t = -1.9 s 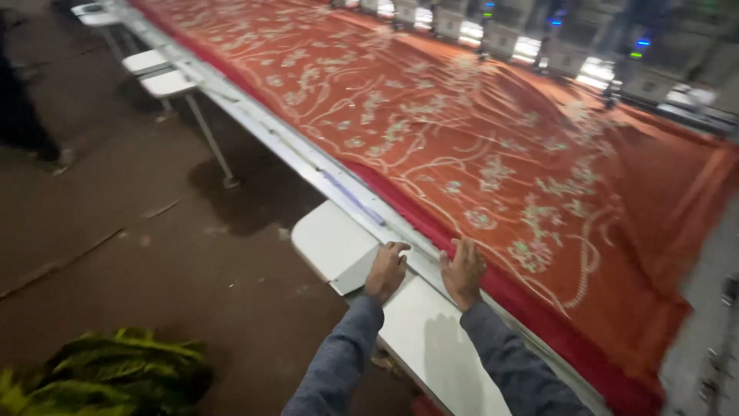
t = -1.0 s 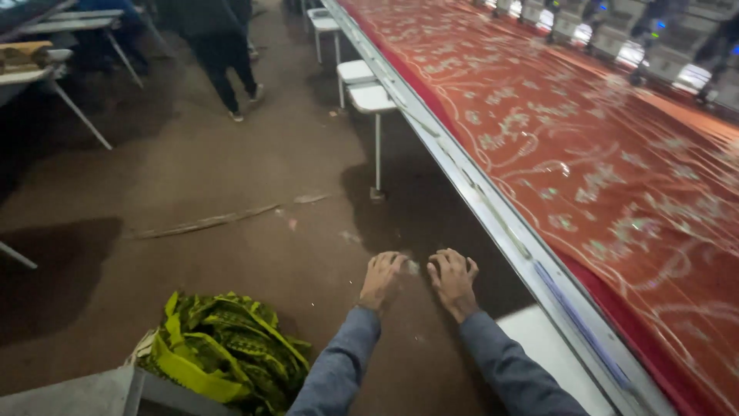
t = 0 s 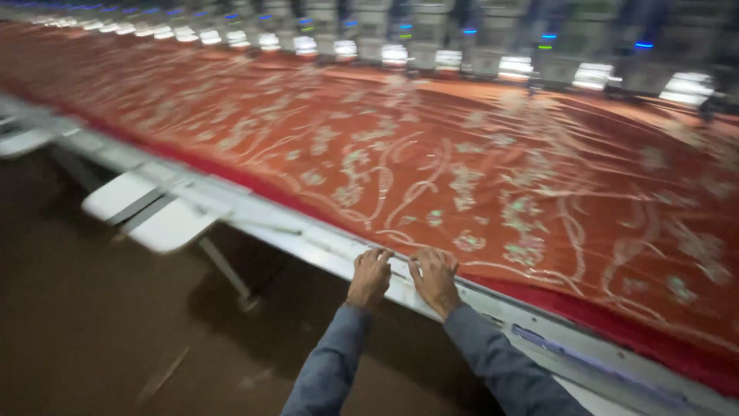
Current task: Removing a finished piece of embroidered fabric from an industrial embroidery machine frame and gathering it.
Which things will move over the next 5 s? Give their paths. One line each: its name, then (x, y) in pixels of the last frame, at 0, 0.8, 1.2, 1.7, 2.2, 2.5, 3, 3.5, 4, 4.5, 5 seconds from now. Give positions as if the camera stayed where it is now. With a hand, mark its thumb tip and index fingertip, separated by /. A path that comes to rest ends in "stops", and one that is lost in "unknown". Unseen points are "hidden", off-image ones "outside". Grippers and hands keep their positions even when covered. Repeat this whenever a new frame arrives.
orange embroidered fabric with red border: (427, 173) (427, 173) (494, 198) (521, 201) (530, 202) (544, 200) (524, 203) (501, 184) (496, 206) (470, 197) (474, 210)
left hand: (390, 268)/(394, 254) (500, 249)/(510, 242) (490, 239)/(500, 231) (500, 247)/(511, 233) (516, 281)/(519, 277) (528, 263)/(544, 253) (518, 259)/(518, 253) (512, 246)/(529, 232) (491, 231)/(494, 229) (495, 212)/(504, 201) (481, 224)/(484, 224)
right hand: (408, 261)/(412, 260) (530, 249)/(533, 246) (540, 253)/(543, 243) (536, 302)/(534, 299) (577, 299)/(589, 266) (595, 302)/(586, 293) (544, 256)/(553, 245) (536, 248)/(515, 241) (532, 268)/(549, 240) (514, 254)/(509, 243) (547, 261)/(532, 253)

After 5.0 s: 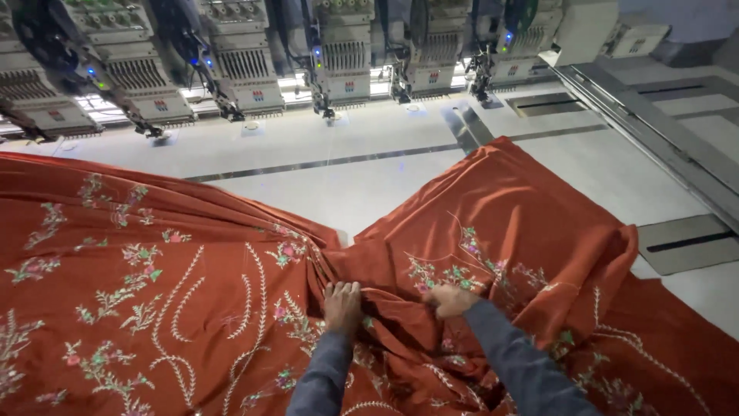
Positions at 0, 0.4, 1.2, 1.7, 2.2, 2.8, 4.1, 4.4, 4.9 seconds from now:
orange embroidered fabric with red border: (346, 306) (317, 307) (338, 313) (333, 324) (337, 313) (313, 290) (230, 343) (182, 386) outside
left hand: (355, 296)/(358, 293) (376, 315)/(379, 295) (338, 243)/(312, 226) (315, 259)/(312, 232) (336, 251)/(347, 245) (363, 260)/(357, 268) (347, 377)/(347, 368) (331, 377)/(336, 370) (300, 415)/(297, 415)
right hand: (441, 312)/(421, 304) (332, 283)/(341, 272) (351, 331)/(351, 325) (350, 360)/(355, 347) (356, 330)/(370, 327) (350, 227)/(340, 224) (294, 335)/(280, 312) (318, 348)/(287, 346) (328, 409)/(316, 401)

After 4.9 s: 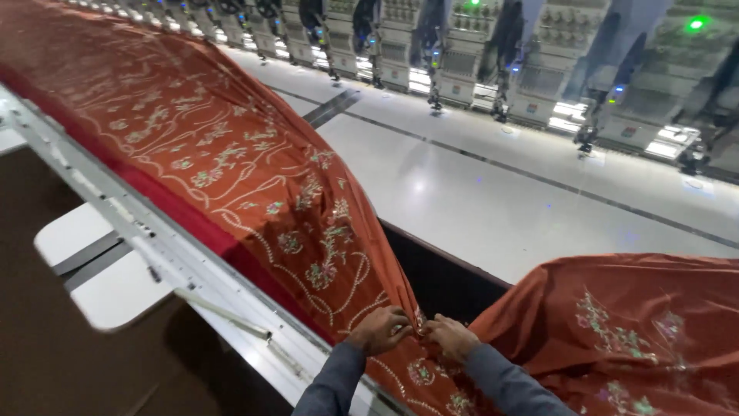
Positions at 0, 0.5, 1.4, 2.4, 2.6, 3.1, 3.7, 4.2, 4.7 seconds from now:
orange embroidered fabric with red border: (318, 248) (266, 197) (247, 119) (247, 119) (247, 119) (247, 119) (247, 119) (247, 119) (208, 137)
left hand: (414, 330)/(410, 332) (321, 319)/(323, 313) (100, 333)/(96, 322) outside (4, 265)/(9, 259) (37, 212)/(43, 209) (92, 170)/(100, 168) (171, 156)/(178, 154) (214, 157)/(222, 155)
right hand: (425, 356)/(419, 345) (366, 308)/(363, 299) (132, 300)/(134, 289) (43, 261)/(52, 255) (42, 241)/(51, 236) (69, 199)/(79, 196) (133, 174)/(139, 170) (193, 160)/(201, 158) (232, 170)/(241, 168)

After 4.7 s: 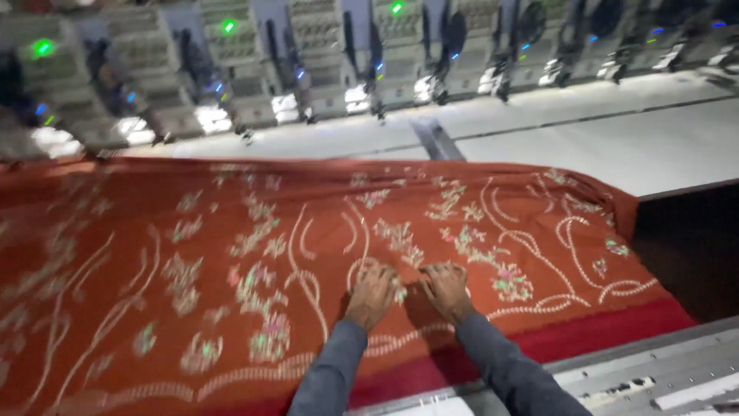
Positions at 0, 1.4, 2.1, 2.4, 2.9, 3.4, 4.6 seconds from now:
orange embroidered fabric with red border: (335, 272) (361, 240) (370, 247) (373, 246) (374, 246) (374, 255) (379, 287)
left hand: (395, 284)/(397, 276) (377, 270)/(397, 240) (381, 284)/(389, 264) (380, 268)/(386, 249) (372, 277)/(384, 252) (392, 273)/(390, 272) (393, 297)/(392, 298)
right hand: (421, 283)/(420, 274) (422, 306)/(411, 310) (412, 263)/(412, 263) (422, 302)/(414, 297) (414, 287)/(406, 295) (421, 263)/(405, 235) (381, 270)/(398, 286)

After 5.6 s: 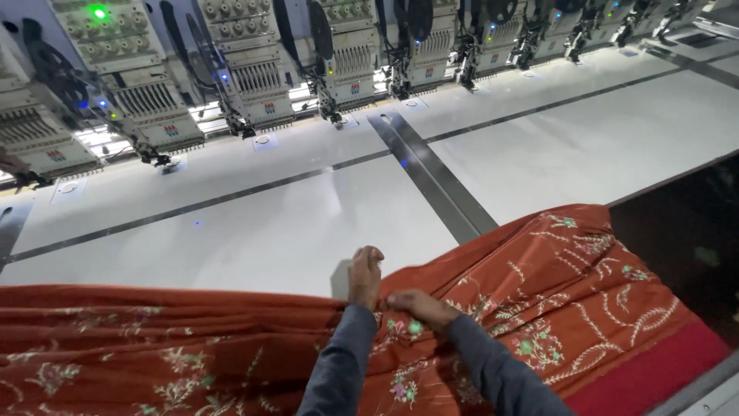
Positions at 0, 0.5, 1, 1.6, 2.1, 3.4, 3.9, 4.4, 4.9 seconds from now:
orange embroidered fabric with red border: (381, 335) (364, 328) (369, 330) (374, 327) (358, 322) outside outside (105, 398) (216, 345)
left hand: (373, 250)/(379, 260) (406, 269)/(407, 278) (418, 291)/(413, 305) (375, 249)/(380, 251) (403, 272)/(402, 281) (194, 360)/(201, 358) (115, 377)/(129, 366) (151, 326)/(156, 310) (277, 274)/(282, 281)
right hand: (381, 299)/(376, 299) (382, 231)/(375, 233) (398, 258)/(387, 253) (387, 298)/(375, 295) (395, 232)/(380, 231) (310, 361)/(321, 344) (244, 363)/(253, 350) (223, 355)/(246, 369) (353, 392)/(370, 396)

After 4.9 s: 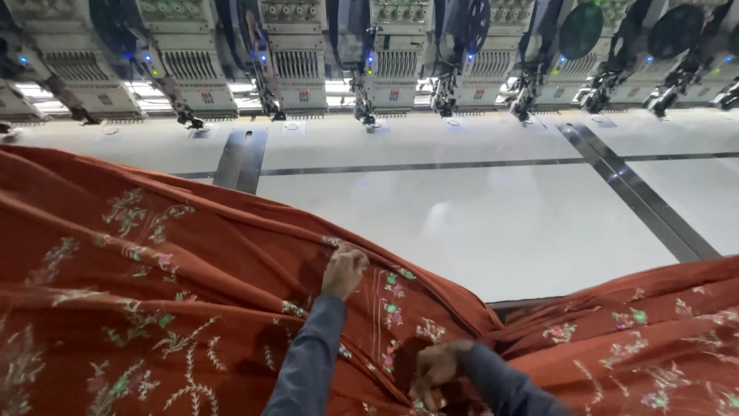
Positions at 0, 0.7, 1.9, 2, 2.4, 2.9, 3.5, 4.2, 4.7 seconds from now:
orange embroidered fabric with red border: (300, 306) (394, 310) (398, 358) (423, 350) (541, 296) (635, 253) (669, 353) (738, 363) (738, 363)
left hand: (363, 259)/(366, 266) (511, 288)/(509, 290) (512, 338)/(529, 325) (531, 347)/(551, 327) (624, 351)/(619, 343) outside outside outside outside
right hand: (415, 395)/(431, 405) (478, 251)/(471, 252) (565, 401)/(560, 404) (614, 405)/outside outside/(722, 322) outside outside outside outside

